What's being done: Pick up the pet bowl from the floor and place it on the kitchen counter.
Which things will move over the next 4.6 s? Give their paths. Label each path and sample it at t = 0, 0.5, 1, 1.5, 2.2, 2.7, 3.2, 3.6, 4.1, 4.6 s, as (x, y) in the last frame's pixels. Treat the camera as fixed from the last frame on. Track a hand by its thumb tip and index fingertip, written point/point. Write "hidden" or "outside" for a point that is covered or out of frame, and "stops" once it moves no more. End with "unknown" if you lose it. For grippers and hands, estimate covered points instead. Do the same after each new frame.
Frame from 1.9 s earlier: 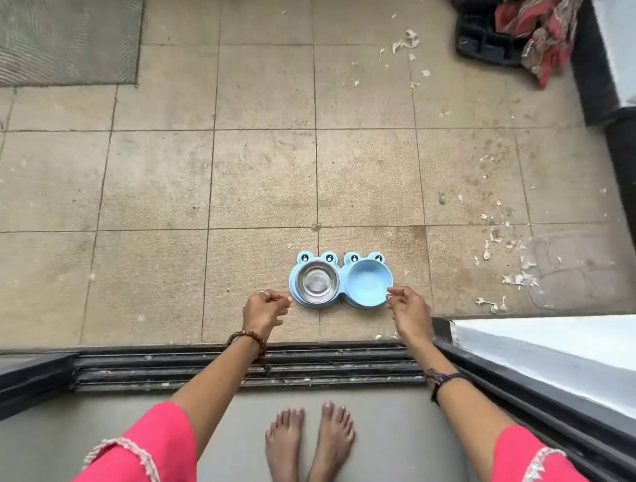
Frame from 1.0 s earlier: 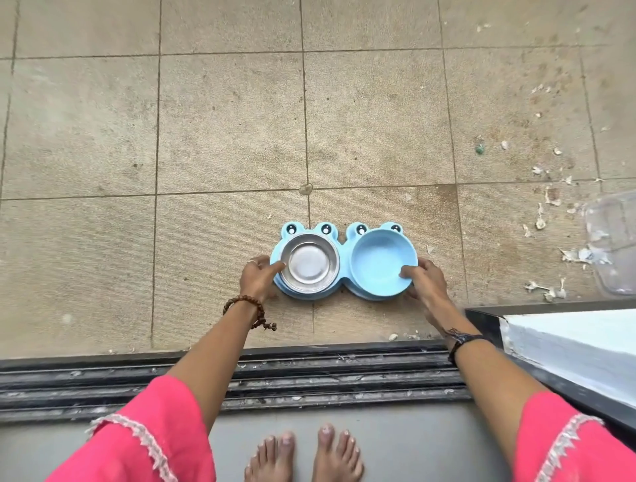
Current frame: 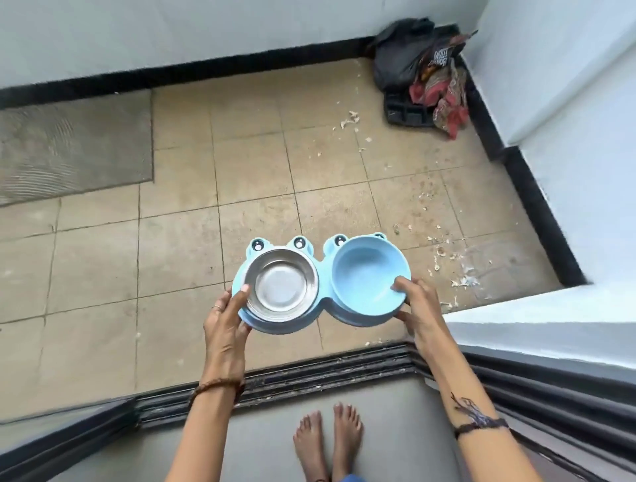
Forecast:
blue frog-shaped double pet feeder: (323, 282) (394, 398) hidden hidden hidden hidden hidden hidden hidden hidden
left hand: (248, 288)/(240, 289) outside/(1, 370) unknown
right hand: (394, 284)/(394, 277) outside unknown

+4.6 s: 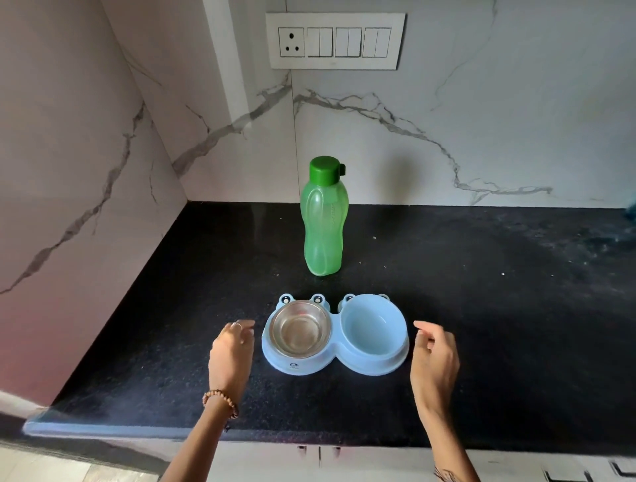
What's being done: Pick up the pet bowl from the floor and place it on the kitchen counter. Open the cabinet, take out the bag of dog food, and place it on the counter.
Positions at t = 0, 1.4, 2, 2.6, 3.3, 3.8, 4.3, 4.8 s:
left hand: (245, 330)/(252, 323) outside outside outside outside outside unknown
right hand: (424, 335)/(416, 323) outside outside outside unknown

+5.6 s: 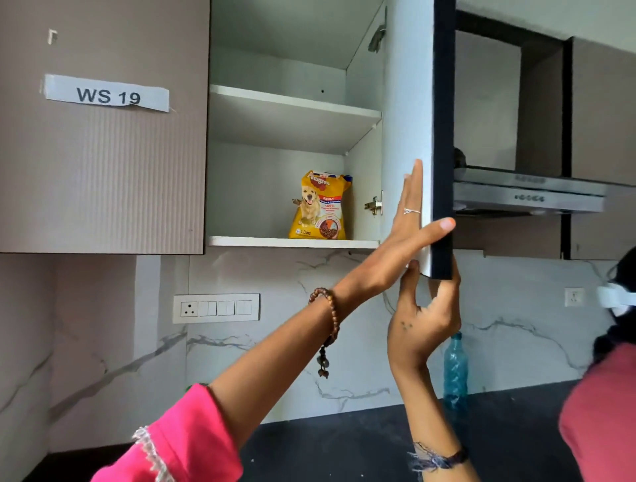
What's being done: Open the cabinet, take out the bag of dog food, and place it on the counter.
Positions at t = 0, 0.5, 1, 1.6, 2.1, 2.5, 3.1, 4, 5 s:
cabinet door with instruction sheet: (398, 133) (479, 134) (512, 137) (450, 157) stops
cabinet door labelled WS 19: (102, 121) (102, 121) (102, 121) (102, 121) (102, 121) (84, 121) (75, 116) outside outside

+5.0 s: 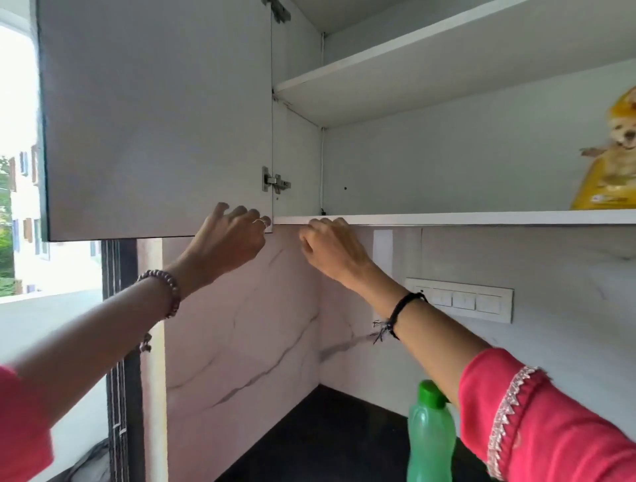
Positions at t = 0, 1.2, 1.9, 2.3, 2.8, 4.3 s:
yellow Pedigree dog food bag: (614, 159) (614, 159) outside outside outside (560, 205)
left hand: (249, 234)/(252, 233) (608, 173)/(588, 172) outside/(607, 188) outside/(603, 191) outside/(601, 184) (549, 263)/(506, 239)
right hand: (309, 239)/(311, 241) outside outside outside outside (590, 278)/(591, 238)

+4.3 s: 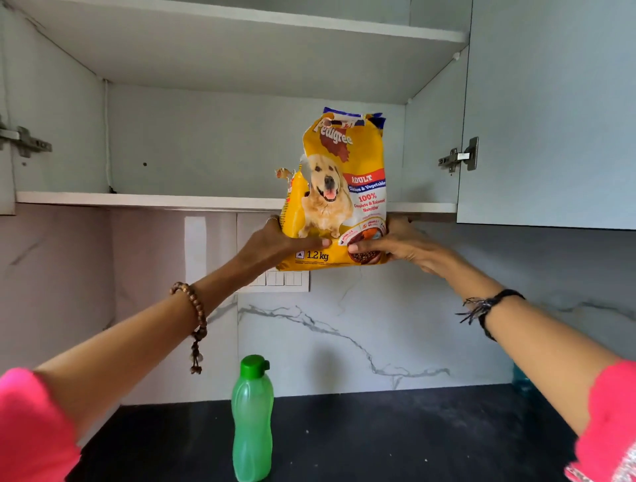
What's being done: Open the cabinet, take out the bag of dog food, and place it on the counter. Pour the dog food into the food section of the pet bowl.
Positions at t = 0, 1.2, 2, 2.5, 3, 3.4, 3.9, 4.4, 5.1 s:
small blue plastic insert bowl: hidden outside outside outside outside outside outside (348, 401) (373, 405)
yellow Pedigree dog food bag: (336, 194) (379, 377) (356, 416) (352, 420) (349, 420) (349, 420) (349, 420) (349, 420) (357, 421)
left hand: (331, 236)/(303, 220) (372, 440)/(342, 394) outside/(321, 443) outside/(313, 452) outside outside outside (316, 428)/(315, 441) (320, 435)/(322, 449)
right hand: (352, 246)/(352, 219) (384, 455)/(387, 415) (377, 481)/(374, 443) (377, 479)/(379, 443) outside outside outside (362, 390)/(363, 369) (364, 445)/(368, 417)

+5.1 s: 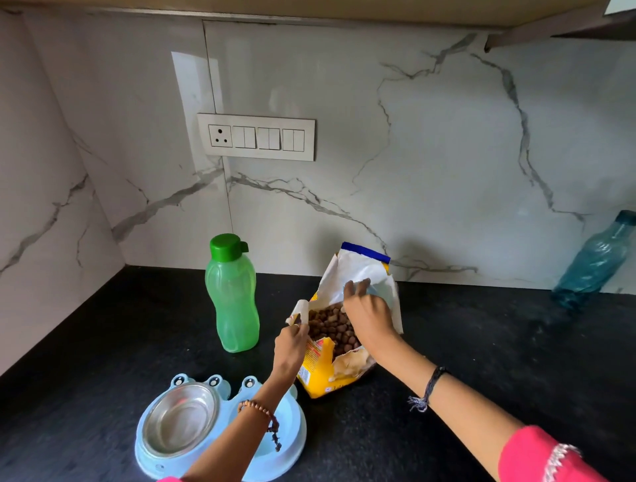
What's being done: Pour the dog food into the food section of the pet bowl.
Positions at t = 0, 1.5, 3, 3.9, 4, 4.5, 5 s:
small blue plastic insert bowl: (372, 303) (341, 317) (331, 315) (286, 335) (283, 337) (279, 364) (264, 414)
left hand: (304, 325)/(301, 341) (310, 322)/(318, 322) (301, 316)/(319, 320) (258, 322)/(268, 329) (256, 323)/(266, 331) (249, 350)/(255, 360) (235, 400)/(246, 396)
right hand: (353, 341)/(363, 314) (355, 305)/(357, 290) (353, 322)/(350, 314) (345, 330)/(344, 309) (334, 332)/(334, 309) (324, 326)/(328, 311) (291, 398)/(293, 387)

